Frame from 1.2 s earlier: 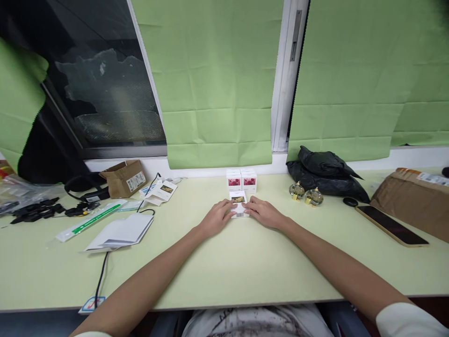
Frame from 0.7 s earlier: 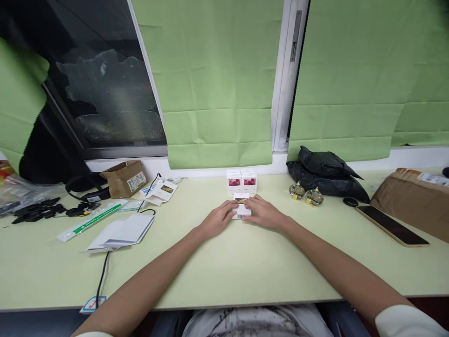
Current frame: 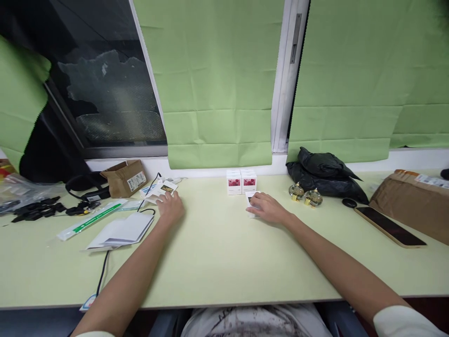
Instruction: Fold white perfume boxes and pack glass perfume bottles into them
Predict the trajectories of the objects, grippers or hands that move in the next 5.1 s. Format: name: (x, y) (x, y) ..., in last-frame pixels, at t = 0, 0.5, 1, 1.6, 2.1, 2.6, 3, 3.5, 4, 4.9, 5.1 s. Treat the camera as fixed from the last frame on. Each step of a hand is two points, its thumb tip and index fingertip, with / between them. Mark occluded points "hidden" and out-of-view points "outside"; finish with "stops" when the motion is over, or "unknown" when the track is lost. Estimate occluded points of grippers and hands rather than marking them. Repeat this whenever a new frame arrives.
white perfume box with gold picture: (163, 190) (164, 191) (173, 197) (219, 200) (230, 212) (236, 211) (235, 211) (234, 211) (228, 212) (235, 210) (236, 210)
left hand: (181, 201)/(177, 195) (174, 201)/(167, 200) (198, 203)/(193, 202) (225, 204)/(229, 202) (227, 209)/(229, 211) (226, 211)/(235, 210) (225, 212)/(236, 208) (222, 216)/(234, 207) (217, 210)/(224, 216) (222, 214)/(233, 209) (226, 215)/(234, 208)
right hand: (249, 209)/(253, 209) (249, 208)/(254, 209) (249, 206)/(255, 208) (250, 205)/(254, 206) (250, 205)/(254, 205) (248, 210)/(244, 208) (247, 209)/(242, 208) (246, 208)/(240, 206) (241, 215)/(234, 213) (246, 215)/(239, 213) (247, 215)/(240, 213)

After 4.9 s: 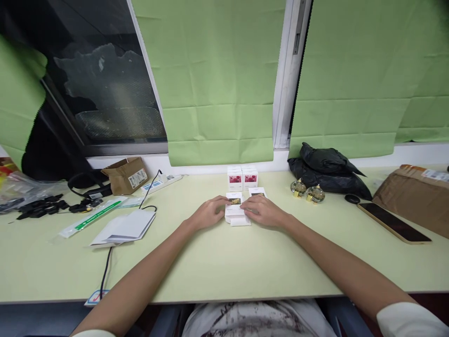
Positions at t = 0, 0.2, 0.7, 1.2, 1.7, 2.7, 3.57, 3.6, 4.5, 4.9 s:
left hand: (223, 210)/(234, 205) (227, 212)/(235, 204) (229, 215)/(237, 205) (231, 216)/(239, 204) (233, 218)/(240, 203) (234, 214)/(239, 203) (228, 216)/(240, 205) (228, 216)/(240, 205) (237, 220)/(239, 204) (235, 213)/(239, 204)
right hand: (247, 212)/(240, 210) (248, 211)/(241, 210) (250, 209)/(244, 209) (252, 201)/(246, 197) (251, 204)/(243, 200) (244, 218)/(242, 205) (246, 213)/(239, 206) stops

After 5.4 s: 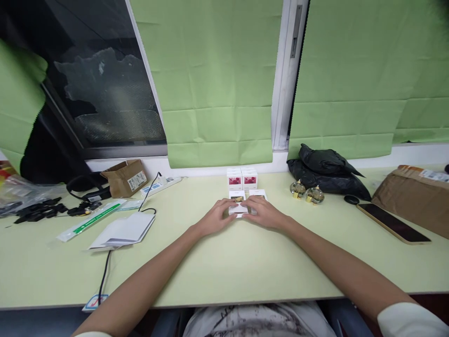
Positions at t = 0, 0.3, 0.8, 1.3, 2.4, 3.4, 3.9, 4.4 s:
right hand: (244, 216)/(241, 207) (243, 214)/(240, 205) (244, 211)/(244, 209) (245, 215)/(245, 209) (251, 202)/(252, 193) (248, 212)/(245, 198) stops

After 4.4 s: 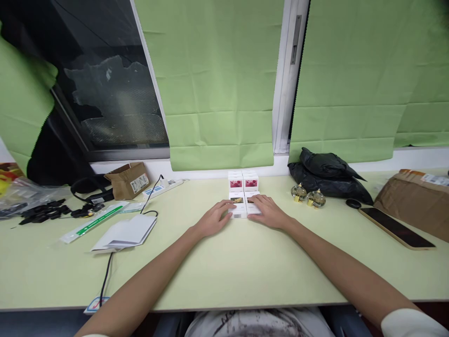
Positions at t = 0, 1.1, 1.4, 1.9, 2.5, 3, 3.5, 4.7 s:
left hand: (231, 214)/(237, 208) (224, 205)/(226, 201) (224, 205)/(226, 201) (225, 206)/(226, 202) (225, 207)/(227, 202) (226, 207)/(228, 202) (228, 208)/(231, 203) (227, 207)/(226, 199)
right hand: (249, 216)/(247, 201) (262, 194)/(262, 194) (262, 194)/(263, 194) (261, 195)/(262, 195) (261, 196)/(262, 195) (267, 195)/(267, 195) (261, 197)/(262, 197) (260, 198)/(261, 198)

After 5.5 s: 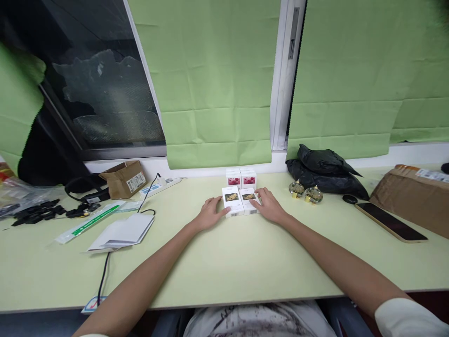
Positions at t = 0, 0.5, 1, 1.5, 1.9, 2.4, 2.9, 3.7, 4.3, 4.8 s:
white perfume box with gold picture: (249, 200) (250, 200) (250, 200) (248, 200) (248, 200) (255, 195) (253, 191) stops
white perfume box with gold picture: (232, 200) (234, 199) (231, 200) (226, 196) (226, 196) (226, 196) (225, 193) stops
stack of flat white cardboard: (123, 232) (123, 232) (123, 232) (123, 232) (123, 232) (123, 232) (123, 232) (123, 232) (123, 232) (132, 232)
left hand: (228, 209)/(224, 197) (231, 216)/(227, 202) (230, 212)/(228, 202) (225, 207)/(222, 204) (225, 208)/(221, 202) (224, 207)/(221, 203) (224, 206)/(219, 202) (223, 205)/(216, 205) (203, 209)/(193, 201) (156, 208)/(136, 206)
right hand: (252, 199)/(255, 193) (252, 201)/(256, 192) (252, 200)/(256, 194) (250, 203)/(256, 202) (249, 205)/(254, 201) (252, 210)/(252, 192) (255, 204)/(258, 196) (257, 202)/(258, 196) (257, 205)/(262, 197) (257, 207)/(263, 199)

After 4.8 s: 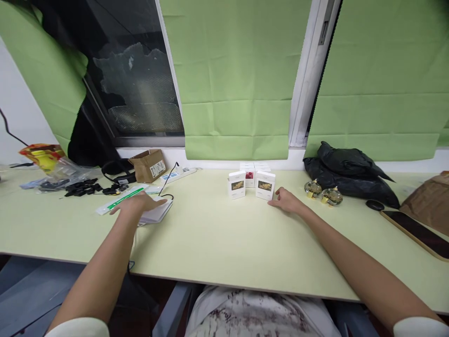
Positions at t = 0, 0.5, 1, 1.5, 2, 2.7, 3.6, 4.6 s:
stack of flat white cardboard: (154, 212) (178, 210) (203, 208) (226, 207) (252, 209) (250, 201) (250, 197) (249, 196)
right hand: (269, 202)/(275, 195) (269, 204)/(276, 197) (270, 215)/(285, 212) (265, 213)/(275, 215) (261, 205)/(260, 205) (260, 219)/(258, 202) (261, 212)/(259, 205) (263, 209)/(263, 209)

